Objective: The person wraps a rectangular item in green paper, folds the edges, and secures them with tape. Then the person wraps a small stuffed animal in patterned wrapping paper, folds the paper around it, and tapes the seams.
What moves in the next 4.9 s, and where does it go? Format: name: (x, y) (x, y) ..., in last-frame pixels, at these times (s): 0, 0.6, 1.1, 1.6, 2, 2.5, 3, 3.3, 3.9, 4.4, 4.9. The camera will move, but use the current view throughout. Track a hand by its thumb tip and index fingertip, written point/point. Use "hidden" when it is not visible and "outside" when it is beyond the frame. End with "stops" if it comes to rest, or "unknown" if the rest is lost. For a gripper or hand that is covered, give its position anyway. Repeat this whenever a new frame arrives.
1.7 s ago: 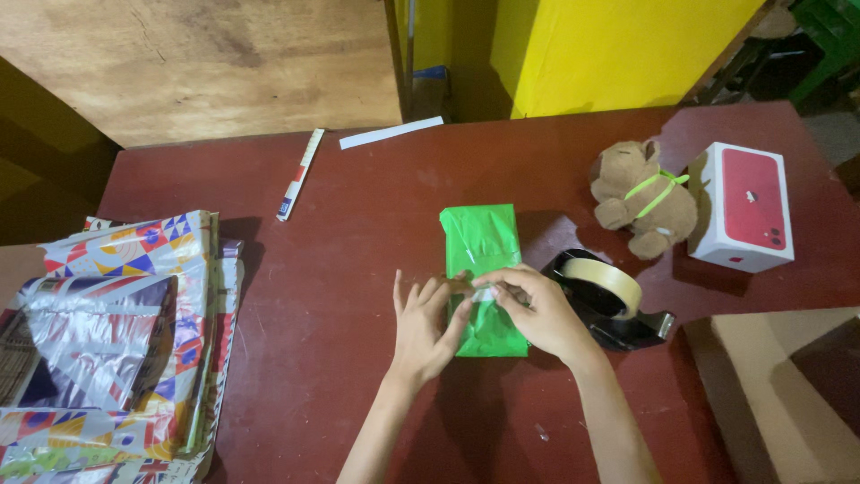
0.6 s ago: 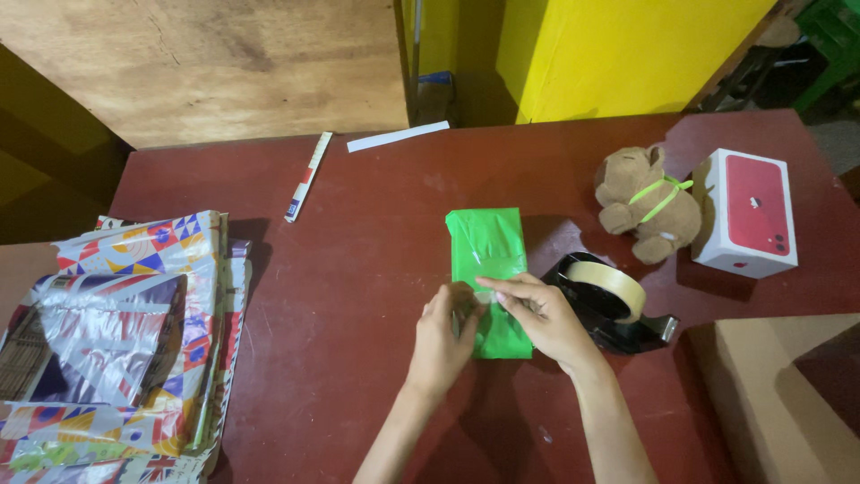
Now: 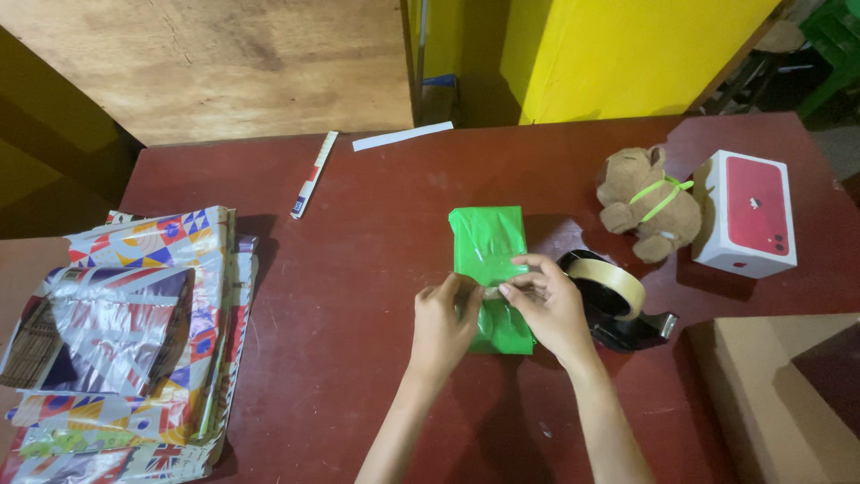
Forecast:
green wrapped box: (492, 276) (492, 276) (492, 276) (487, 275) (485, 270) (491, 277) (488, 265) (468, 263) (445, 290) (440, 292) (438, 295)
small white piece of tape: (490, 292) (492, 294) (491, 297) (487, 299) (485, 297) (492, 295) (485, 293) (471, 305) hidden hidden hidden
left hand: (481, 288)/(473, 292) (480, 289)/(473, 290) (478, 290)/(443, 277) (472, 290)/(444, 270) (475, 287)/(449, 266) (487, 310)/(452, 267) (475, 307)/(449, 260) (459, 302)/(435, 274) (380, 292)/(372, 267) (374, 298)/(359, 270) (370, 304)/(358, 275)
right hand: (503, 289)/(511, 261) (507, 288)/(537, 248) (502, 296)/(525, 264) (506, 316)/(498, 283) (496, 314)/(495, 280) (503, 307)/(528, 265) (505, 303)/(528, 269) (483, 301)/(518, 270) (451, 355)/(446, 322) (472, 322)/(520, 264) (473, 327)/(514, 269)

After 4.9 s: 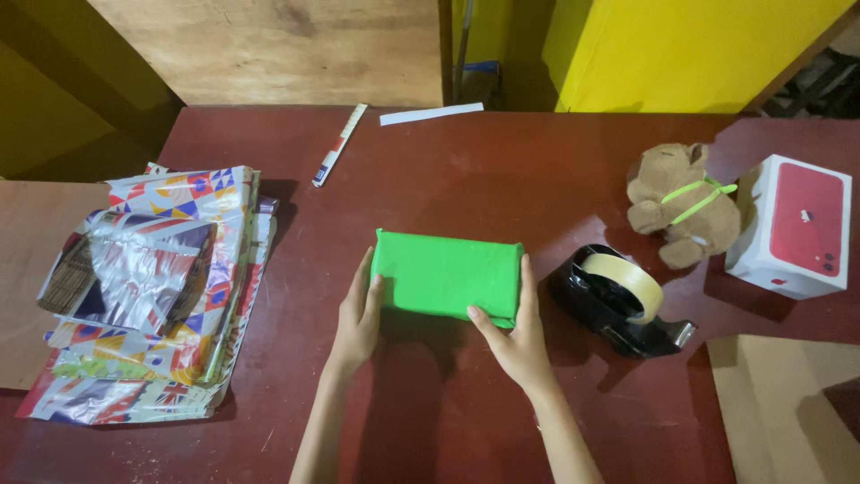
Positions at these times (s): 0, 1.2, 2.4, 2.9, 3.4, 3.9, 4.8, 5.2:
green wrapped box: (446, 277) (321, 329) (321, 329) (321, 329) (321, 329) (321, 329) (321, 329) (318, 315)
patterned paper strip: (340, 144) (340, 144) (340, 144) (340, 144) (338, 144) (366, 185) (379, 214) (283, 198)
white-backed paper strip: (431, 113) (431, 113) (431, 113) (431, 113) (400, 139) (350, 174) (329, 224) (257, 232)
left hand: (376, 278)/(368, 249) (275, 206)/(273, 194) (311, 207)/(315, 189) (312, 207)/(315, 189) (309, 202)/(311, 188) (305, 198)/(309, 191) (295, 267)/(311, 258) (236, 269)/(236, 257)
right hand: (474, 310)/(524, 258) (376, 242)/(387, 209) (385, 189)/(391, 153) (380, 170)/(392, 153) (372, 173)/(382, 161) (376, 205)/(367, 187) (312, 265)/(320, 259) (251, 367)/(285, 279)

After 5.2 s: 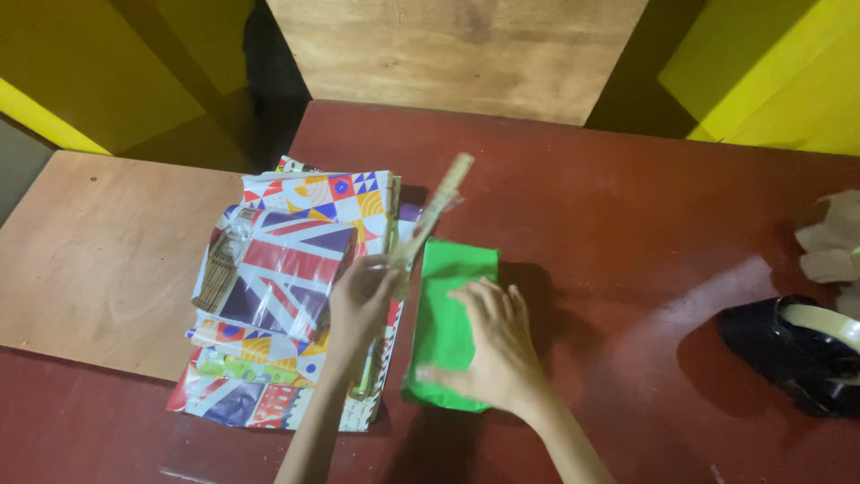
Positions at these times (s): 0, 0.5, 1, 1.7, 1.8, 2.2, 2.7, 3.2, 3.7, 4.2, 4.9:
green wrapped box: (450, 323) (484, 214) (475, 175) (451, 141) stops
patterned paper strip: (437, 206) (416, 213) (402, 196) (437, 199) (441, 200) (414, 234) (412, 239) (410, 244) hidden hidden hidden
white-backed paper strip: (419, 239) (378, 220) (369, 199) (413, 223) (418, 226) (402, 266) (398, 278) (404, 314) hidden hidden hidden
flag and Big Ben wrapping sheet: (275, 272) (275, 272) (275, 272) (275, 272) (275, 272) (275, 272) (275, 272) (275, 272) (287, 275) (275, 270) (494, 300)
left hand: (395, 275)/(391, 262) (375, 264)/(369, 263) (365, 241)/(360, 237) (405, 266)/(399, 260) (399, 268)/(388, 261) (373, 293)/(377, 288) (381, 289)/(369, 293) (382, 295)/(375, 293) (227, 272)/(196, 254) (182, 269)/(175, 254) (416, 277)/(416, 239)
right hand: (423, 375)/(457, 291) (474, 290)/(489, 245) (480, 238)/(491, 204) (414, 242)/(417, 245) (420, 246)/(419, 247) (404, 279)/(416, 262) (400, 285)/(407, 277) (399, 289)/(399, 281) (345, 303)/(316, 285) (355, 275)/(337, 255) (629, 238)/(641, 227)

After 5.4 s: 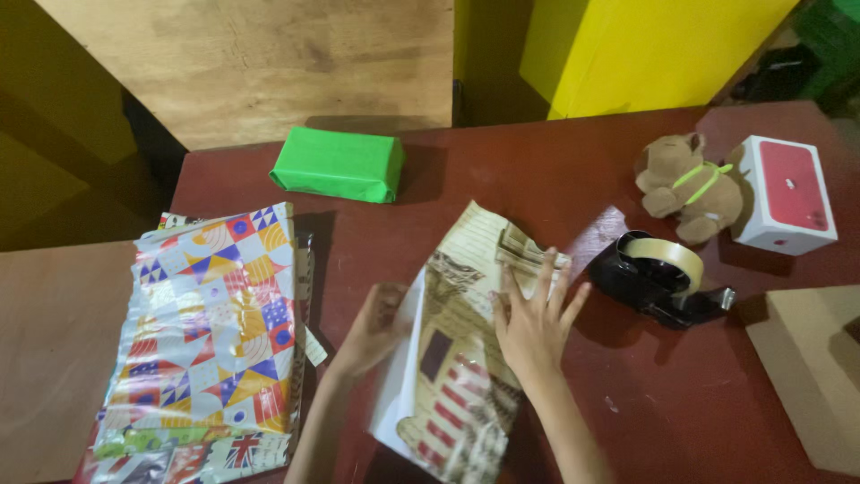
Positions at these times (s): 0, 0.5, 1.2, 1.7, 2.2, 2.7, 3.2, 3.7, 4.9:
flag and Big Ben wrapping sheet: (464, 343) (475, 366) (473, 373) (473, 354) stops
brown stuffed animal: (689, 187) (689, 187) (689, 187) (689, 187) (689, 187) (689, 187) (689, 187) (689, 187) (692, 158)
left hand: (415, 319)/(407, 287) (470, 353)/(415, 308) (474, 364)/(457, 325) (491, 375)/(468, 330) (493, 372)/(445, 325) (492, 367)/(456, 319) (489, 353)/(459, 307) (555, 256)/(522, 208) (549, 213)/(538, 190)
right hand: (495, 301)/(506, 266) (471, 325)/(463, 326) (535, 368)/(546, 319) (527, 368)/(546, 320) (526, 370)/(553, 316) (525, 365)/(554, 309) (530, 347)/(544, 305) (746, 251)/(757, 227) (678, 204)/(724, 145)

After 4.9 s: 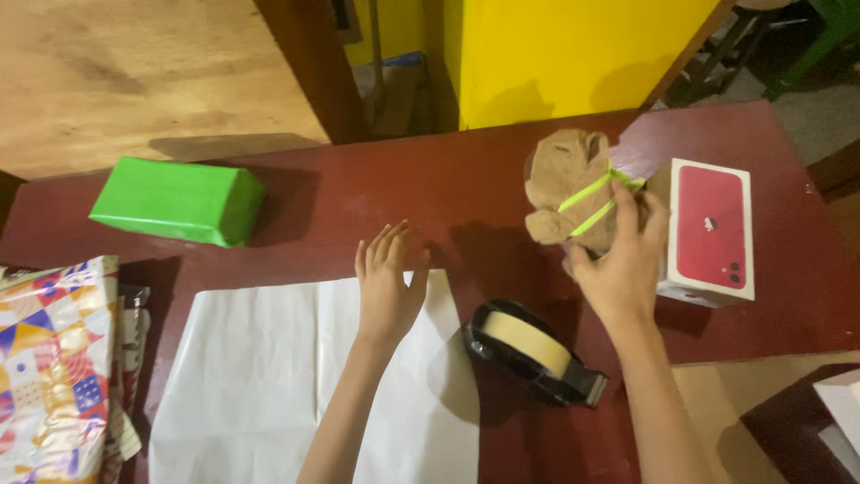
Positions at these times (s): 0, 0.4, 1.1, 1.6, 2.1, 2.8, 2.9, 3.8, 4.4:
flag and Big Ben wrapping sheet: (317, 390) (317, 390) (317, 390) (317, 390) (317, 390) (317, 390) (317, 390) (357, 427) (351, 434)
brown stuffed animal: (580, 195) (454, 238) (307, 452) (313, 450) (301, 435) (291, 426) (280, 429) (312, 410) (311, 404)
left hand: (423, 257)/(411, 230) (338, 329)/(343, 327) (292, 468)/(264, 398) (274, 477)/(242, 418) (274, 479)/(242, 420) (214, 438)/(183, 413) (205, 429)/(174, 403) (252, 439)/(252, 379) (294, 444)/(251, 380)
right hand: (570, 248)/(615, 181) (465, 301)/(495, 219) (303, 481)/(352, 429) (292, 478)/(349, 433) (288, 469)/(328, 390) (333, 464)/(303, 366) (300, 470)/(286, 371) (317, 450)/(299, 364) (329, 435)/(309, 377)

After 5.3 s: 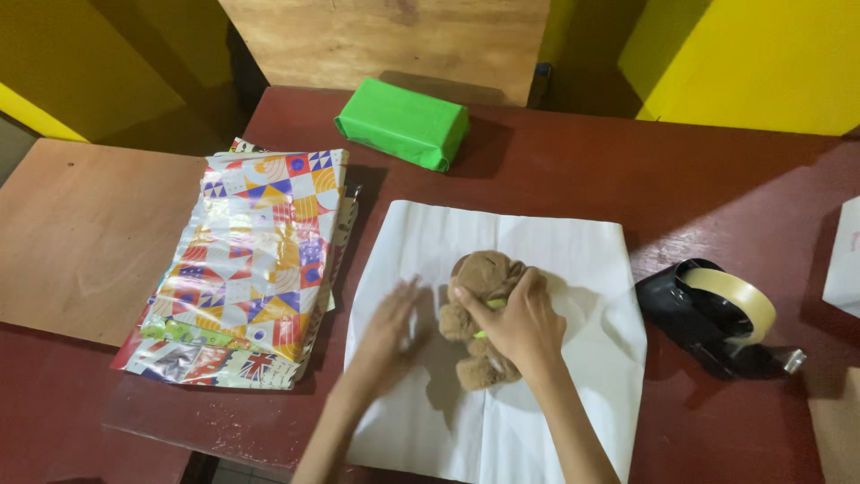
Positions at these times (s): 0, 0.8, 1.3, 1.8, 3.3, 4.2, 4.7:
flag and Big Ben wrapping sheet: (493, 343) (493, 343) (506, 344) (517, 341) (518, 339) (521, 343) (509, 339)
brown stuffed animal: (485, 316) (478, 305) (486, 308) (503, 309) (521, 312) (517, 324) (517, 324)
left hand: (429, 335)/(421, 285) (393, 318)/(362, 279) (414, 308)/(406, 266) (480, 323)/(483, 275) (517, 388)/(489, 273) (494, 350)/(498, 277) (496, 356)/(479, 266)
right hand: (456, 296)/(522, 273) (465, 333)/(465, 283) (467, 343)/(469, 284) (497, 336)/(498, 291) (506, 325)/(514, 296) (608, 322)/(633, 327) (525, 322)/(539, 320)

